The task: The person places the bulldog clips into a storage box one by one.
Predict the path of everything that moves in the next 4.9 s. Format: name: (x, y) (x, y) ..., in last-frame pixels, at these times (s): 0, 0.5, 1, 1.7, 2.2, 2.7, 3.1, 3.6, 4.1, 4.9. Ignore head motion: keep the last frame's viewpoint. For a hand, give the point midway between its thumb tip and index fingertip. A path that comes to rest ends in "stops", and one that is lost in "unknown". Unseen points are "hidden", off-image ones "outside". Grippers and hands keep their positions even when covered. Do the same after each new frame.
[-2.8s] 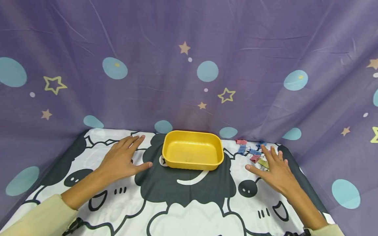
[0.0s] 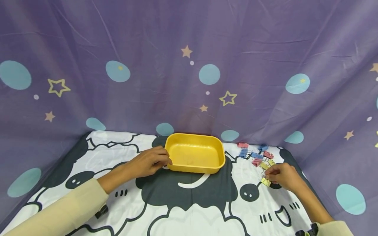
yellow bulldog clip: (266, 182) (261, 179) (256, 173) (246, 158) (237, 152) (228, 147) (217, 146) (208, 148) (201, 149) (188, 153)
right hand: (262, 176) (260, 173) (256, 168) (247, 155) (236, 147) (228, 142) (217, 142) (208, 143) (199, 144) (186, 147)

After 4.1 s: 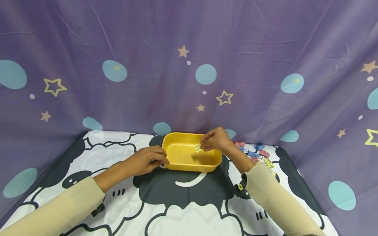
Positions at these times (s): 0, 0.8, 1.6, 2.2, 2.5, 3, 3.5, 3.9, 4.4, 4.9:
yellow bulldog clip: (198, 148) (185, 152) (175, 156) (171, 160) stops
right hand: (196, 144) (183, 146) (173, 150) (178, 150) (183, 147) (192, 143) (201, 140) (208, 140) (215, 140) (223, 141)

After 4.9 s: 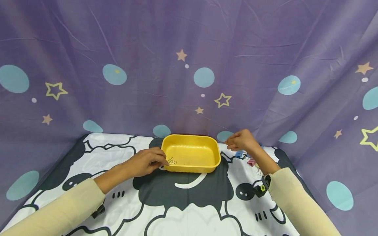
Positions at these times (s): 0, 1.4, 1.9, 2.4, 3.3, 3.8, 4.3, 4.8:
blue bulldog clip: (239, 155) (239, 155) (239, 155) (239, 155) (239, 153) (235, 148) (229, 141) (220, 138)
right hand: (221, 142) (241, 146) (242, 150) (241, 150) (241, 148) (238, 141) (233, 134) (223, 131)

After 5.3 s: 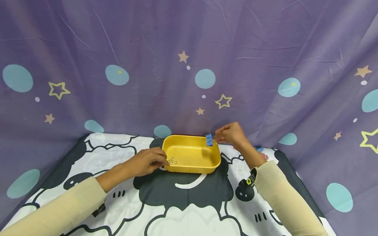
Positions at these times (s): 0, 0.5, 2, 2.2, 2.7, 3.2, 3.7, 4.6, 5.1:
blue bulldog clip: (209, 140) (201, 145) (178, 158) (174, 159) stops
right hand: (211, 134) (202, 139) (179, 152) (182, 153) (194, 150) (205, 144) (216, 139) (232, 142) (237, 145)

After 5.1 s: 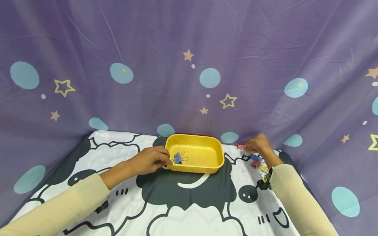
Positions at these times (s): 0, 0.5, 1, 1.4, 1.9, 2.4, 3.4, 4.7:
pink bulldog clip: (241, 147) (241, 147) (240, 149) (240, 150) (237, 150) (230, 142) (211, 142) (191, 156)
right hand: (240, 145) (239, 146) (241, 147) (241, 148) (239, 147) (233, 137) (214, 138) (192, 149)

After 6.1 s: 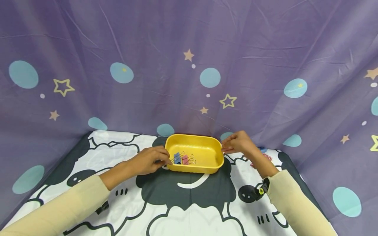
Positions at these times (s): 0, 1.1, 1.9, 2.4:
right hand: (218, 145) (252, 147) (263, 147) (265, 149)

